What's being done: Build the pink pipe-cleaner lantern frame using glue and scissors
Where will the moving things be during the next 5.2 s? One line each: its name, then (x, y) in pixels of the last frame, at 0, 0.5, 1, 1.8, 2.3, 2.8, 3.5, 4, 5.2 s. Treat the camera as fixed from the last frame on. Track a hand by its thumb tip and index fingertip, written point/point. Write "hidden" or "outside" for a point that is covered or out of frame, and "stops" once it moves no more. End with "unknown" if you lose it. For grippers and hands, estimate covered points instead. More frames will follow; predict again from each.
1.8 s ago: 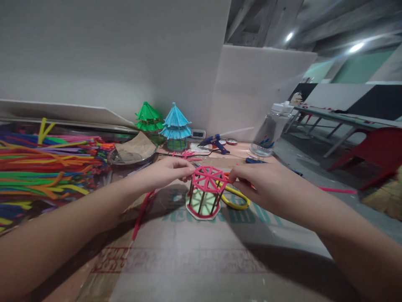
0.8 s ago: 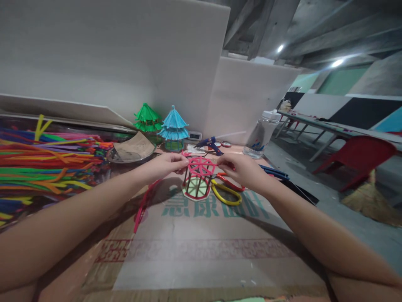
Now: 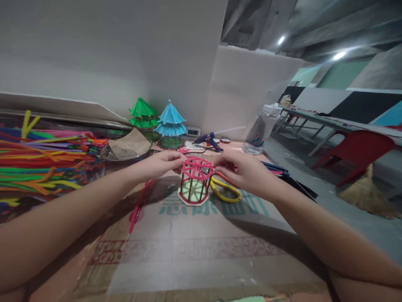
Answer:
long pink pipe cleaner: (217, 173) (217, 171) (213, 172) (215, 172) (215, 172) (214, 173) (216, 179) (213, 186) (213, 184)
left hand: (192, 160)/(186, 169) (192, 160)/(187, 168) (192, 161)/(186, 169) (192, 163)/(185, 170) (192, 164)/(186, 171) (191, 163)/(186, 170) (191, 165)/(184, 171) stops
right hand: (217, 169)/(213, 170) (223, 167)/(217, 168) (221, 172)/(218, 177) (223, 172)/(221, 178) (223, 172)/(223, 179) (223, 172)/(217, 178) (225, 181)/(223, 186) (227, 190)/(225, 195) (223, 189)/(220, 189)

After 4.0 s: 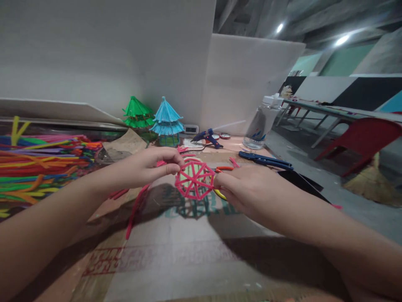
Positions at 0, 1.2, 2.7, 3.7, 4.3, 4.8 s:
pink pipe-cleaner lantern frame: (195, 180) (195, 178) (192, 184) (195, 189) stops
blue hot glue gun: (207, 137) (207, 137) (207, 137) (203, 135) (211, 129) (229, 119)
long pink pipe cleaner: (212, 186) (212, 183) (236, 224) (257, 202) (250, 206) (227, 199)
left hand: (182, 167)/(180, 173) (184, 166)/(180, 170) (184, 166)/(178, 172) (184, 164)/(190, 159) (186, 169)/(185, 174) (174, 171)/(167, 175)
right hand: (227, 189)/(225, 195) (223, 188)/(220, 189) (224, 175)/(225, 177) (206, 145)/(206, 139) (207, 138)/(209, 139) (217, 129)/(220, 132)

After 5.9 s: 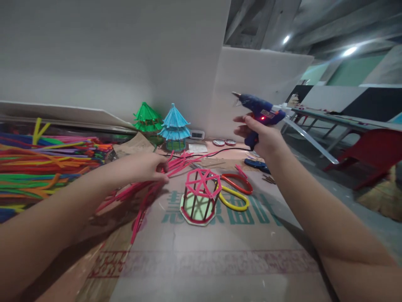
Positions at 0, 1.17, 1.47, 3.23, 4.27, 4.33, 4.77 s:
pink pipe-cleaner lantern frame: (200, 197) (202, 189) stops
blue hot glue gun: (261, 110) (235, 149) (229, 151) (223, 162) (231, 135) (227, 138) (212, 142)
left hand: (168, 181)/(164, 176) (189, 192)/(185, 196) (190, 191)/(184, 198) (190, 192)/(185, 198) (163, 184)/(157, 188) (160, 182)/(154, 187) (158, 174)/(153, 178)
right hand: (244, 116)/(245, 118) (227, 164)/(219, 159) (221, 166)/(208, 154) (214, 179)/(214, 165) (226, 142)/(230, 144) (223, 143)/(226, 146) (210, 147)/(212, 148)

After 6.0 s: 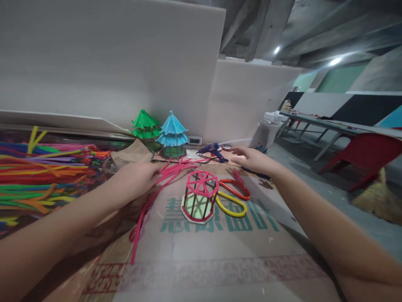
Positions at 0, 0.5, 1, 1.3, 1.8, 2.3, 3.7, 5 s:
left hand: (161, 172)/(162, 175) (159, 173)/(160, 177) (161, 174)/(158, 180) (161, 174)/(157, 180) (160, 175)/(159, 180) (160, 173)/(158, 181) (160, 178)/(159, 184) (200, 165)/(199, 167)
right hand: (232, 158)/(229, 151) (233, 157)/(229, 150) (236, 157)/(232, 150) (237, 156)/(233, 149) (238, 158)/(234, 149) (240, 156)/(236, 149) (238, 160)/(232, 152) (215, 175)/(200, 166)

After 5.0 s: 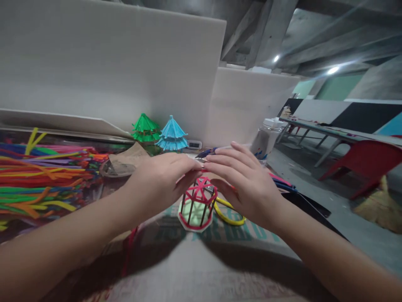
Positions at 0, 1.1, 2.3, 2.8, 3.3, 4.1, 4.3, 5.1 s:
pink pipe-cleaner lantern frame: (198, 204) (202, 209) (205, 212) stops
long pink pipe cleaner: (276, 178) (213, 187) (204, 200) (218, 202) (211, 199) (219, 196) (218, 196) (215, 194)
left hand: (199, 171)/(197, 173) (191, 197)/(196, 199) (191, 205)/(198, 206) (191, 202)/(196, 204) (192, 203)/(200, 202) (186, 187)/(191, 203) (192, 188)/(188, 206) (192, 197)/(194, 203)
right hand: (213, 181)/(198, 173) (218, 190)/(211, 191) (217, 209)/(205, 205) (219, 204)/(208, 197) (222, 203)/(215, 207) (223, 196)/(216, 197) (223, 196)/(214, 201) (224, 192)/(217, 197)

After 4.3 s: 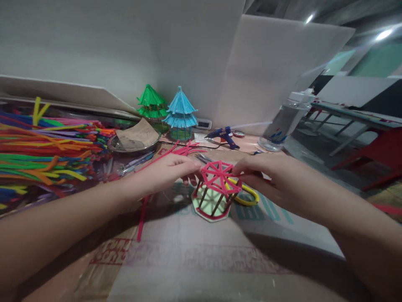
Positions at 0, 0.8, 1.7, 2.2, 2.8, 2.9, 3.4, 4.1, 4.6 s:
pink pipe-cleaner lantern frame: (216, 191) (216, 192) (212, 200) (214, 190) (210, 182) (211, 182) (211, 184) (209, 182) (214, 187)
long pink pipe cleaner: (234, 175) (230, 173) (231, 171) (234, 168) (251, 167) (252, 164) (236, 165) (233, 168) (241, 184)
left hand: (204, 165)/(200, 183) (204, 175)/(205, 182) (207, 184)/(220, 181) (210, 182)/(214, 185) (205, 169)/(196, 181) (204, 168)/(196, 179) (201, 167)/(197, 176) (201, 168)/(193, 178) (195, 182)/(191, 192)
right hand: (240, 175)/(229, 180) (240, 171)/(232, 177) (234, 168)/(232, 171) (235, 165)/(233, 168) (236, 167)/(231, 173) (236, 165)/(231, 170) (240, 163)/(236, 165) (242, 168)/(237, 170) (246, 183)/(247, 192)

